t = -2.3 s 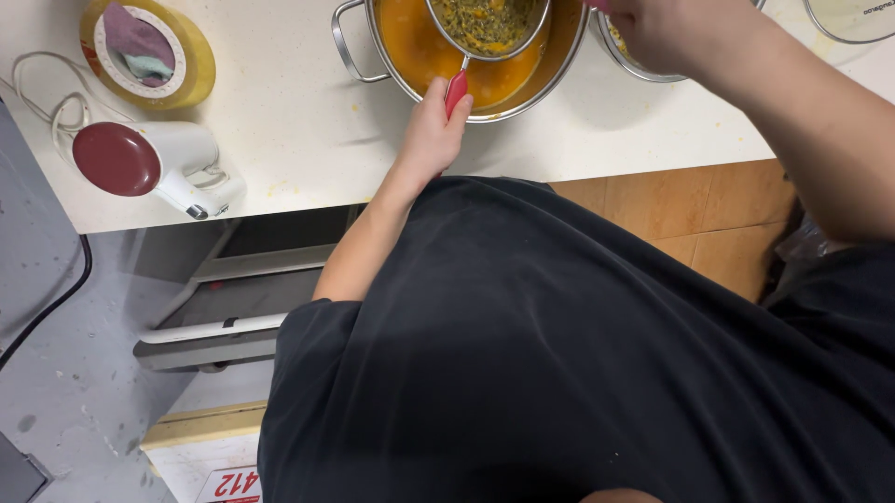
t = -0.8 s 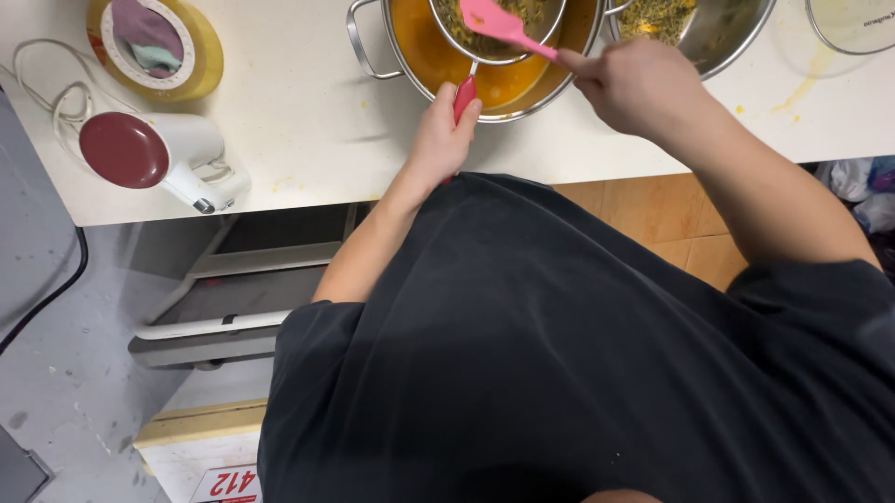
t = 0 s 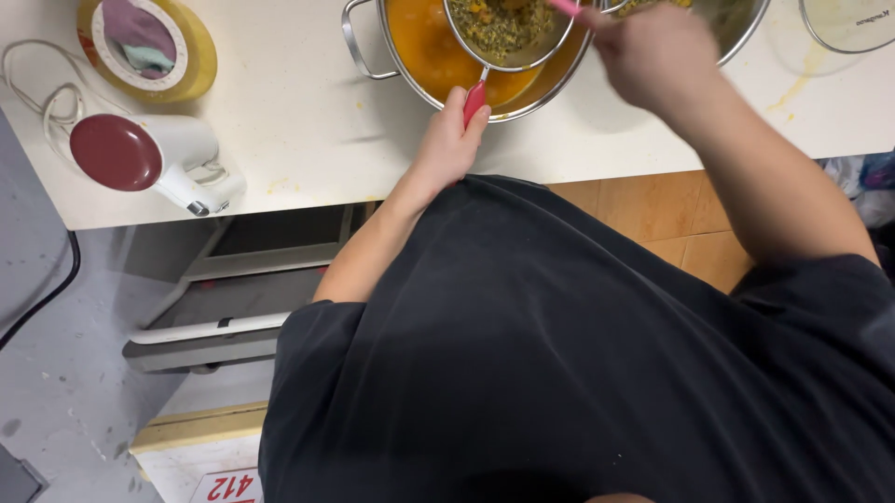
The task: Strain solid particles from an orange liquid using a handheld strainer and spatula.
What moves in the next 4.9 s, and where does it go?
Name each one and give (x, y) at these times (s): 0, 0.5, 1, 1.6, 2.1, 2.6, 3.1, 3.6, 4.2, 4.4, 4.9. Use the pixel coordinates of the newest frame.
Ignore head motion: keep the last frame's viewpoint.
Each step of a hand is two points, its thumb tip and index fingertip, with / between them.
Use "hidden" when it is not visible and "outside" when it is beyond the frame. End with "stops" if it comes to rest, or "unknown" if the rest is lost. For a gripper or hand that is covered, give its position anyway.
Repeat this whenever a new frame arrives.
metal mesh strainer with red handle: (503, 39) (503, 43) (500, 53) (486, 50) (504, 51) (521, 57) (494, 26) (486, 37) (507, 46) (495, 35) (503, 46)
pink silicone spatula: (571, 8) (542, 40) (535, 46) (561, 48) (534, 46) (582, 34) (543, 66) (562, 62) (554, 27) (553, 75) (534, 41)
left hand: (487, 109)/(471, 115) (482, 107)/(467, 115) (478, 111)/(464, 119) (470, 107)/(460, 113) (481, 116)/(471, 122) (489, 126)/(476, 131) (470, 116)/(459, 119) (464, 127)/(459, 124) (479, 121)/(469, 126) (470, 118)/(459, 124) (476, 114)/(463, 121)
right hand: (593, 42)/(583, 26) (580, 65)/(565, 47) (578, 66)/(555, 47) (592, 64)/(581, 55) (586, 68)/(565, 57) (603, 57)/(595, 57) (604, 74)/(573, 65) (615, 80)/(586, 65) (586, 65)/(571, 54) (589, 77)/(570, 67) (585, 61)/(563, 50)

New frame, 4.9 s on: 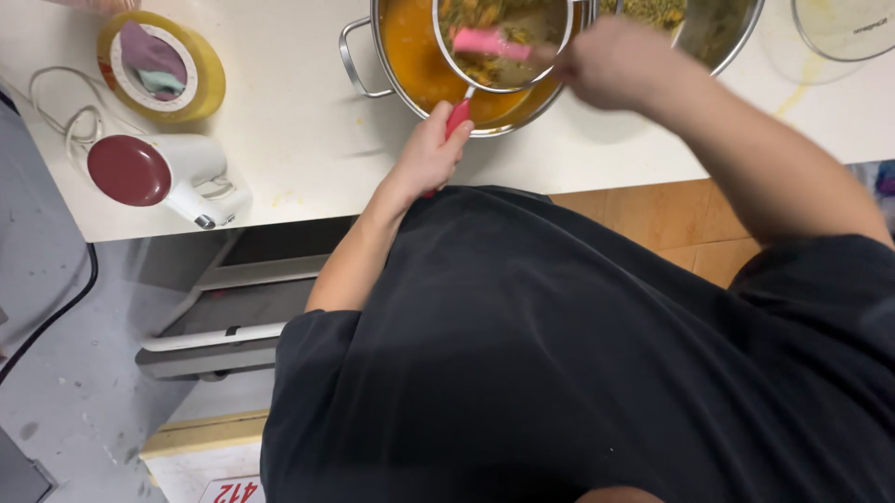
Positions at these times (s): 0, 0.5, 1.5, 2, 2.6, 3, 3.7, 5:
metal mesh strainer with red handle: (494, 59) (481, 46) (457, 48) (473, 38) (463, 63) (463, 34) (447, 28) (464, 36)
pink silicone spatula: (523, 53) (504, 57) (549, 37) (519, 61) (457, 30) outside (517, 67) (536, 34)
left hand: (469, 124)/(457, 131) (462, 117)/(450, 122) (446, 129)/(439, 128) (454, 123)/(440, 127) (455, 128)/(442, 126) (448, 114)/(433, 123) (440, 120)/(432, 125) (454, 118)/(442, 125)
right hand: (573, 71)/(552, 60) (555, 71)/(538, 54) (592, 58)/(572, 39) (570, 58)/(539, 51) (528, 56)/(532, 58) (545, 7)/outside (557, 84)/(543, 72) (569, 58)/(564, 49)

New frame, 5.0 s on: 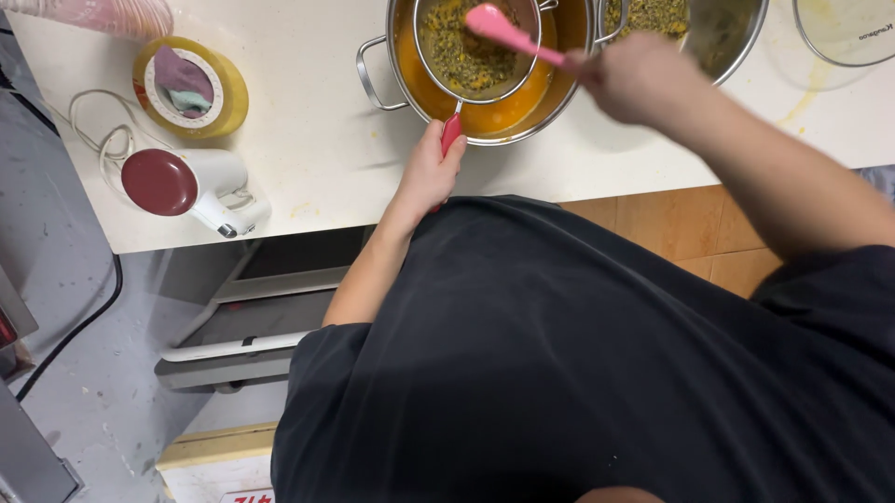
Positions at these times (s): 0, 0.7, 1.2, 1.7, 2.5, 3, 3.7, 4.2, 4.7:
metal mesh strainer with red handle: (473, 59) (475, 66) (474, 70) (466, 58) (466, 68) (476, 49) (474, 50) (493, 63) (480, 68)
pink silicone spatula: (543, 53) (539, 78) (516, 63) (563, 53) (510, 75) (521, 78) (511, 76) (546, 34) (551, 85)
left hand: (464, 136)/(453, 143) (471, 144)/(465, 149) (468, 139)/(456, 147) (461, 129)/(448, 132) (462, 129)/(450, 136) (467, 126)/(457, 125) (469, 133)/(457, 139) (471, 139)/(460, 143) (466, 144)/(456, 148)
right hand: (576, 76)/(570, 66) (566, 88)/(566, 90) (553, 78)/(543, 67) (591, 69)/(589, 63) (553, 95)/(532, 80) (575, 96)/(547, 81) (558, 78)/(556, 76) (576, 56)/(574, 52) (589, 88)/(560, 82)

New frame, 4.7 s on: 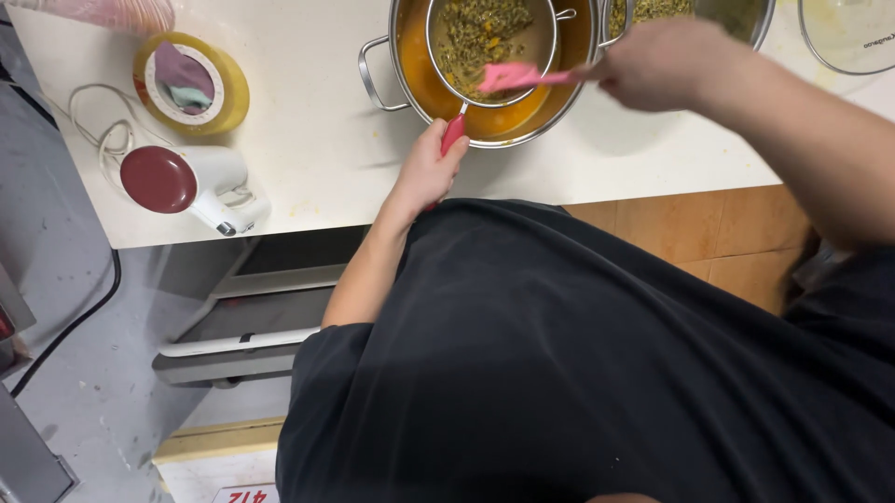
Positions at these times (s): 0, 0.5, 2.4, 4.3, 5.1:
metal mesh strainer with red handle: (484, 59) (476, 59) (392, 131) (484, 48) (491, 60)
pink silicone spatula: (557, 77) (553, 33) hidden (645, 19) (567, 36)
left hand: (469, 137)/(459, 141) (466, 139)/(458, 142) (450, 29)/(430, 81) (463, 123)/(452, 128) (475, 139)/(463, 147)
right hand: (596, 80)/(566, 74) (599, 50)/(584, 36) (672, 42)/(670, 37) (652, 46)/(649, 40) (605, 77)/(592, 61)

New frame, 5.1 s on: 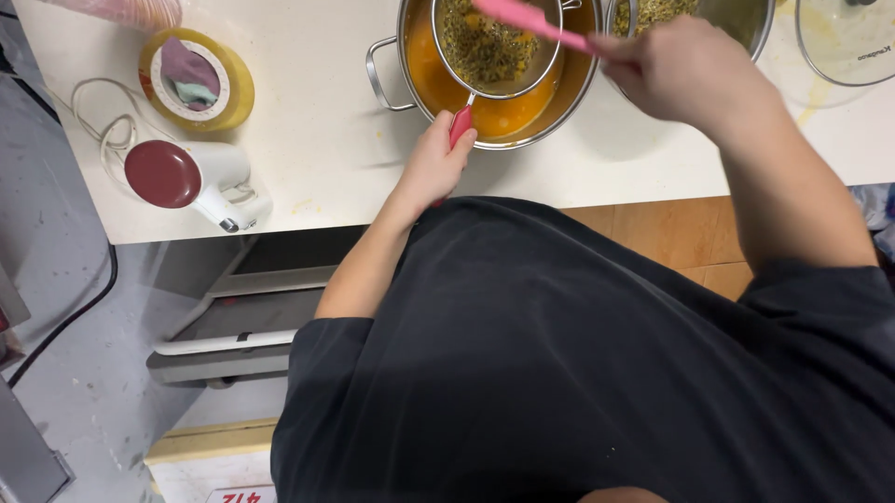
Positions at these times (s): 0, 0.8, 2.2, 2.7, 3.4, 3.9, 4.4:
metal mesh strainer with red handle: (491, 56) (489, 53) (505, 76) (496, 77) (498, 78) (505, 82) (512, 73)
pink silicone spatula: (565, 36) (560, 88) (602, 47) (597, 42) (588, 35) (586, 64) (533, 99)
left hand: (473, 133)/(460, 141) (475, 121)/(460, 123) (486, 144)/(473, 152) (481, 145)/(472, 153) (484, 149)/(471, 157) stops
right hand: (600, 77)/(589, 62) (582, 106)/(566, 93) (737, 22)/(693, 64) unknown

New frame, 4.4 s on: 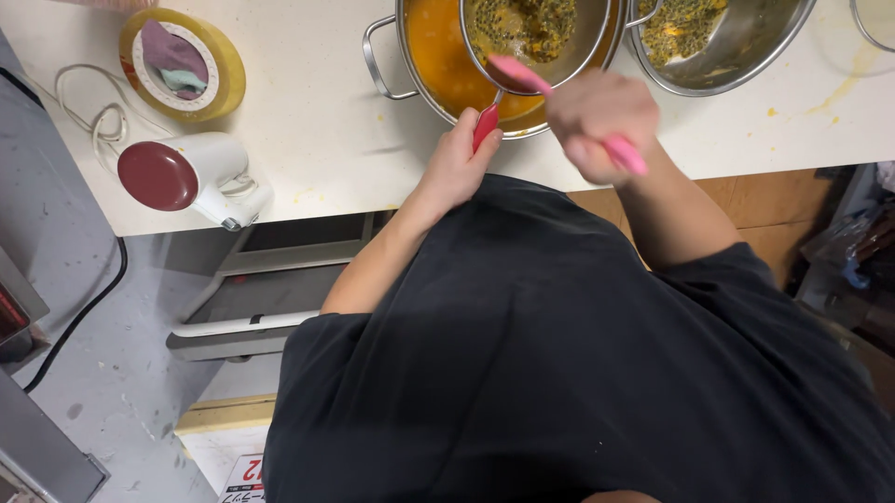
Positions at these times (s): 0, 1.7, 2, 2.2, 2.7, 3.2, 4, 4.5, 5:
metal mesh strainer with red handle: (526, 47) (520, 58) (513, 55) (505, 55) (514, 60) (503, 55) (494, 48) (463, 37) (444, 5)
pink silicone spatula: (548, 92) hidden (583, 4) outside (577, 53) (657, 15) (604, 85) (586, 128) (636, 45)
left hand: (498, 133)/(482, 134) (495, 140)/(481, 149) (496, 140)/(482, 150) (491, 137)/(477, 147) (496, 136)/(480, 144) (493, 136)/(480, 144) (488, 120)/(475, 129) (458, 99)/(450, 110) (451, 111)/(444, 118)

